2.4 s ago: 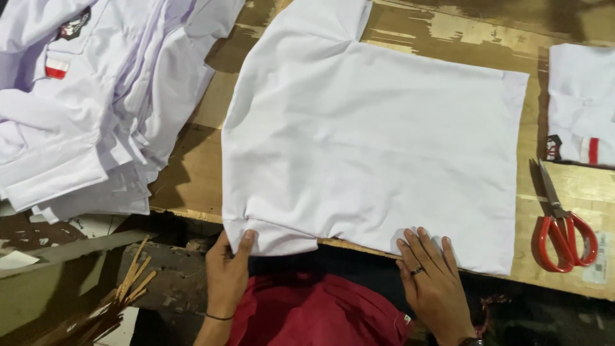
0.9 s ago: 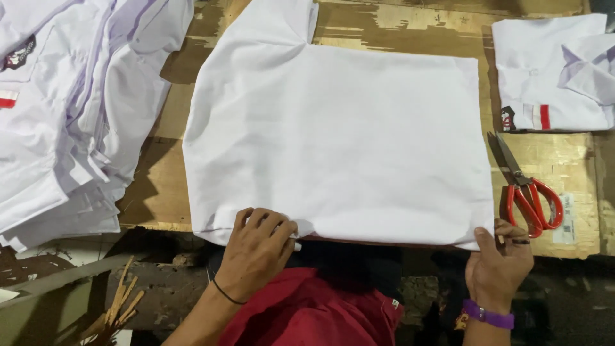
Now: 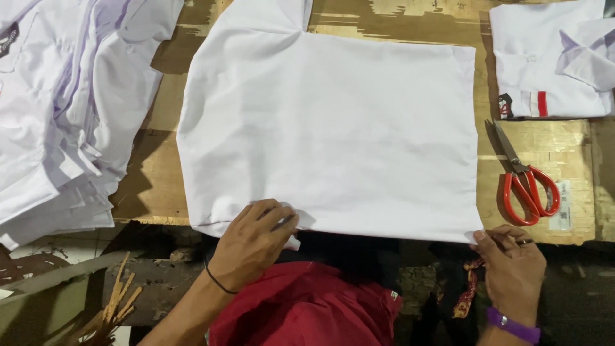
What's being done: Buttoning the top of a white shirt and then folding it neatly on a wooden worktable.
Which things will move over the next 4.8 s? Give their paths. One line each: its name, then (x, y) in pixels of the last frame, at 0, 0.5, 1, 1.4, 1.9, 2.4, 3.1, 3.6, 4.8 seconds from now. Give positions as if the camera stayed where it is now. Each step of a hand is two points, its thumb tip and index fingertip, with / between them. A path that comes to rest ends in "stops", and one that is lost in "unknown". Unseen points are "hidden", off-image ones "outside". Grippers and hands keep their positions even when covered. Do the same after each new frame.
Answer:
white short-sleeved shirt: (329, 133) (327, 136) (326, 135) (327, 134) (327, 136) (331, 135) (342, 136) (336, 131) (332, 127)
left hand: (299, 241)/(294, 222) (323, 231)/(319, 197) (326, 247)/(300, 180) (370, 127)/(365, 85) (364, 89)/(351, 52) (355, 69)/(326, 27) outside outside (251, 18)/outside
right hand: (476, 233)/(496, 234) (429, 221)/(442, 206) (441, 211)/(460, 185) (370, 136)/(388, 107) (417, 105)/(444, 84) (406, 65)/(427, 44) (362, 39)/(363, 20) (291, 24)/(307, 29) (296, 51)/(304, 23)

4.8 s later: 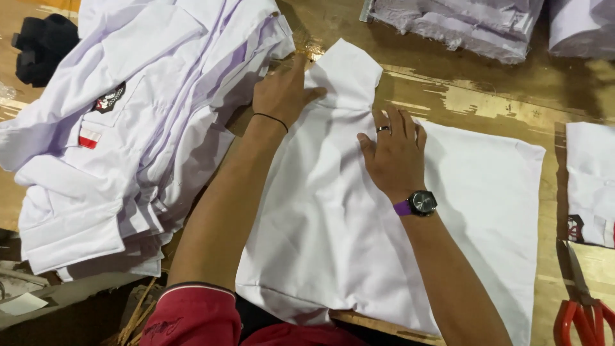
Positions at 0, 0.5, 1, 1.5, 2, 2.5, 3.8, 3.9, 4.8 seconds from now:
left hand: (324, 93)/(301, 61) (347, 143)/(334, 112) (354, 146)/(325, 114) (354, 155)/(330, 113) (371, 222)/(351, 175) (241, 313)/(234, 321) (261, 337)/(268, 327) (259, 340)/(268, 329) (232, 309)/(258, 307)
right hand: (363, 134)/(375, 110) (434, 151)/(451, 133) (471, 152)/(491, 135) (487, 167)/(519, 140) (487, 226)/(510, 201) outside/(484, 333) (359, 300)/(357, 294) (360, 306)/(359, 298) outside/(510, 336)

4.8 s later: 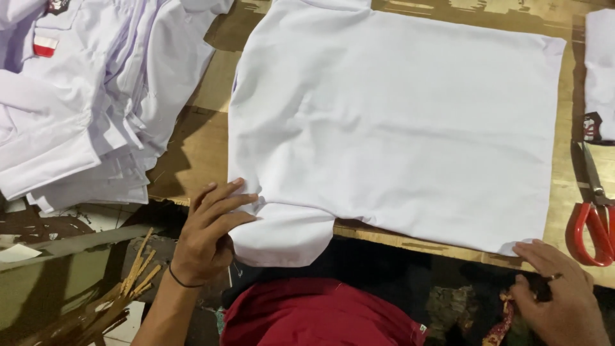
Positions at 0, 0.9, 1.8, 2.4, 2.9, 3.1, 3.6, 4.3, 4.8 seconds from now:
white short-sleeved shirt: (386, 120) (390, 109) (398, 100) (391, 103) stops
left hand: (225, 223)/(253, 218) (236, 132)/(241, 141) (262, 109)/(245, 78) (292, 143)/(263, 109) (285, 74)/(297, 90) (270, 106)/(284, 93) (261, 134)/(250, 97) (270, 156)/(251, 131) (257, 153)/(249, 118)
right hand: (520, 281)/(516, 246) (544, 169)/(553, 169) (485, 167)/(502, 156) (374, 109)/(359, 109) (357, 141)/(351, 110) (355, 146)/(338, 135) (360, 132)/(354, 128) (331, 162)/(350, 132) (336, 131)/(344, 145)

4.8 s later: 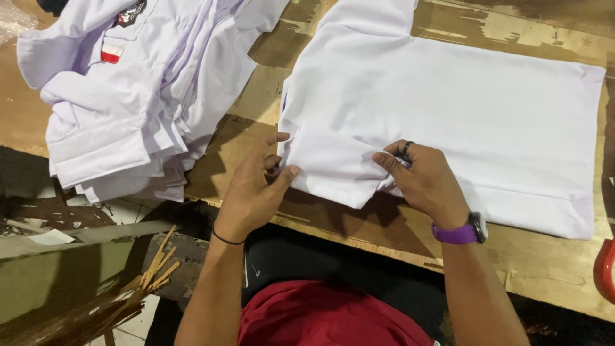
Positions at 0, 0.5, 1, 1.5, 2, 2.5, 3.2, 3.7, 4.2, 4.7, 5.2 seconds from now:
white short-sleeved shirt: (430, 131) (431, 130) (429, 130) (428, 129) (402, 126) (408, 126) (405, 130) stops
left hand: (296, 169)/(291, 135) (304, 155)/(296, 120) (298, 117)/(296, 104) (284, 127)/(279, 113) (253, 135)/(243, 124) (264, 149)/(253, 138) (272, 154)/(248, 153) (266, 153)/(264, 151) (351, 168)/(338, 123) (313, 102)/(299, 84) (324, 111)/(312, 96)
right hand: (371, 153)/(376, 166) (379, 153)/(380, 157) (387, 187)/(390, 167) (385, 185)/(397, 174) (485, 186)/(516, 196) (516, 167)/(521, 169) (345, 160)/(350, 152) (323, 179)/(326, 171) (387, 135)/(407, 114) (345, 171)/(331, 155) (330, 195)/(329, 164)

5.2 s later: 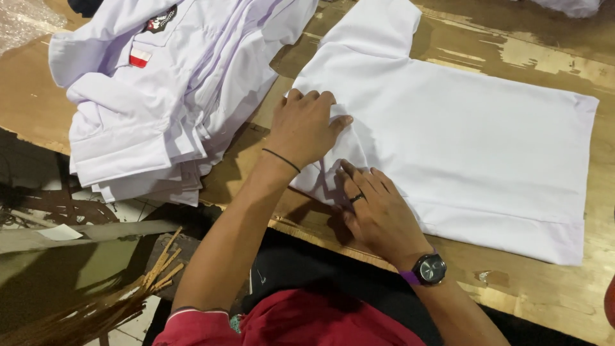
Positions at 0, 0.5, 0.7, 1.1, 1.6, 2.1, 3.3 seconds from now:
left hand: (341, 125)/(330, 110) (342, 145)/(365, 107) (369, 168)/(363, 135) (367, 167)/(363, 158) (295, 167)/(270, 152) (287, 170)/(267, 139) (291, 161)/(278, 171)
right hand: (343, 208)/(344, 177) (346, 218)/(351, 176) (370, 224)/(386, 181) (426, 201)/(430, 202) (420, 197)/(432, 199) (376, 188)/(394, 193) (369, 203)/(387, 184)

